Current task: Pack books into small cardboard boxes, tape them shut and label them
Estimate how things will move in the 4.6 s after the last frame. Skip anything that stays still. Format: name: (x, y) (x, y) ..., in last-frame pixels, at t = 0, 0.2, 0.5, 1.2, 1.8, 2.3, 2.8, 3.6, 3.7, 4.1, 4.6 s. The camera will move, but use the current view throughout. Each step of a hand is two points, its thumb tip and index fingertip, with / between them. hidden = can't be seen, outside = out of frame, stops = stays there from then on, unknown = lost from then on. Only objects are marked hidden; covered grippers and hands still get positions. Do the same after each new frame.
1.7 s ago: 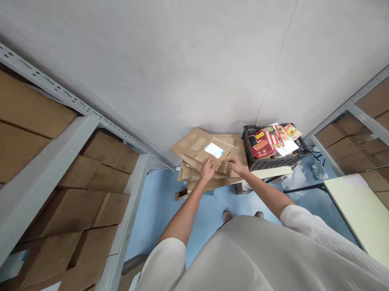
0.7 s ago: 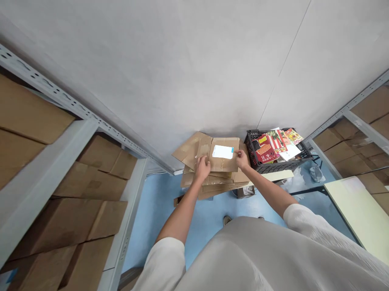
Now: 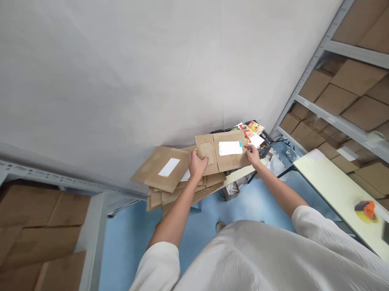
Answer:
small cardboard box with white label: (222, 151) (244, 150) (284, 157) (330, 173) (334, 173) (327, 175) (326, 174) (326, 175) (326, 176) (334, 167) (339, 167)
left hand: (207, 155)/(197, 148) (229, 151)/(222, 142) (271, 154)/(267, 147) (315, 161)/(315, 157) (325, 163)/(324, 159) (316, 174)/(318, 174) (314, 174)/(317, 174) (319, 167)/(317, 165) (319, 166)/(315, 161) (324, 158)/(322, 156) (330, 154)/(328, 154)
right hand: (246, 151)/(245, 147) (266, 151)/(266, 146) (303, 161)/(305, 157) (349, 185)/(351, 185) (350, 188)/(354, 189) (333, 190)/(331, 187) (330, 189)/(329, 185) (337, 185)/(338, 185) (341, 186)/(344, 187) (352, 181)/(352, 182) (363, 179)/(356, 178)

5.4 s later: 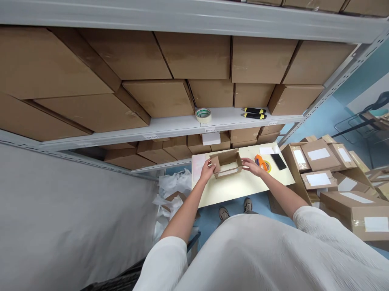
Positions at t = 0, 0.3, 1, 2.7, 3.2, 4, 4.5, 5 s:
orange and blue tape dispenser: (263, 164) (263, 164) (263, 164) hidden (234, 153) (227, 154) (229, 154) (230, 155)

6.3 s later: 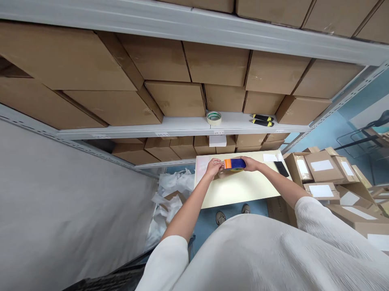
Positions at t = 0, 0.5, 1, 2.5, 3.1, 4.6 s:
orange and blue tape dispenser: (235, 164) (230, 161) (227, 161) (234, 157) (237, 160) (259, 164)
right hand: (241, 171)/(236, 161) (239, 166)/(235, 159) (236, 165)/(233, 158) (244, 159)/(240, 154) (246, 161)/(243, 156) (269, 167)/(264, 160)

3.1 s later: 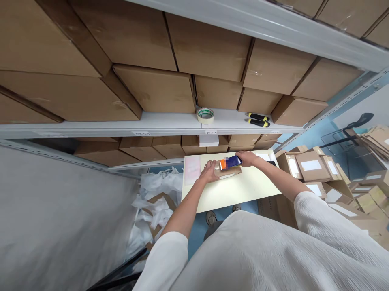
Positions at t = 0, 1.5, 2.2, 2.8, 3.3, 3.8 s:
orange and blue tape dispenser: (230, 162) (253, 166) (248, 167) (243, 167) (254, 163) (253, 171)
right hand: (240, 164)/(237, 159) (264, 169)/(259, 162) (260, 169)/(253, 163) (253, 171)/(249, 167) (253, 170)/(260, 166) (254, 176)/(254, 171)

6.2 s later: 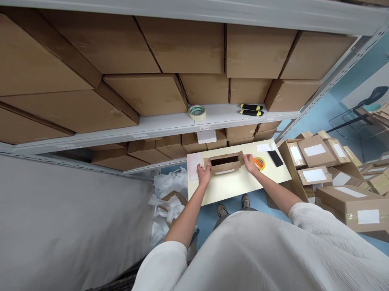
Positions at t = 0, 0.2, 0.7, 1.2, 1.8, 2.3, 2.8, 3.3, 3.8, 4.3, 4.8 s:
thin pink book: (194, 167) (194, 167) (194, 167) (194, 167) (194, 167) (194, 167) (196, 166) (190, 164) (221, 156) (227, 164) (225, 165)
right hand: (244, 155)/(244, 157) (240, 156)/(238, 157) (236, 160)/(232, 160) (231, 172)/(227, 153) (233, 173)/(227, 155) (233, 173)/(227, 154) (233, 173)/(227, 153) (233, 172)/(227, 155) (232, 173)/(231, 151) (233, 172)/(235, 150) (246, 154)/(245, 151)

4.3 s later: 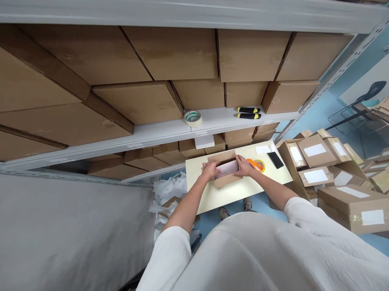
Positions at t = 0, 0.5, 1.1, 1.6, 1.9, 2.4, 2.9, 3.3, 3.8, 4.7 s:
orange and blue tape dispenser: (257, 165) (257, 165) (257, 165) (257, 165) (257, 165) (254, 165) (251, 162) (233, 157) (228, 162) (229, 162)
right hand: (233, 176)/(234, 154) (246, 157)/(244, 154) (237, 165)/(235, 156) (235, 163)/(235, 160) (240, 164)/(238, 161) (253, 172)/(254, 167) (256, 167)/(256, 166) (242, 162)/(239, 160) (231, 166)/(232, 162) (238, 167)/(234, 161)

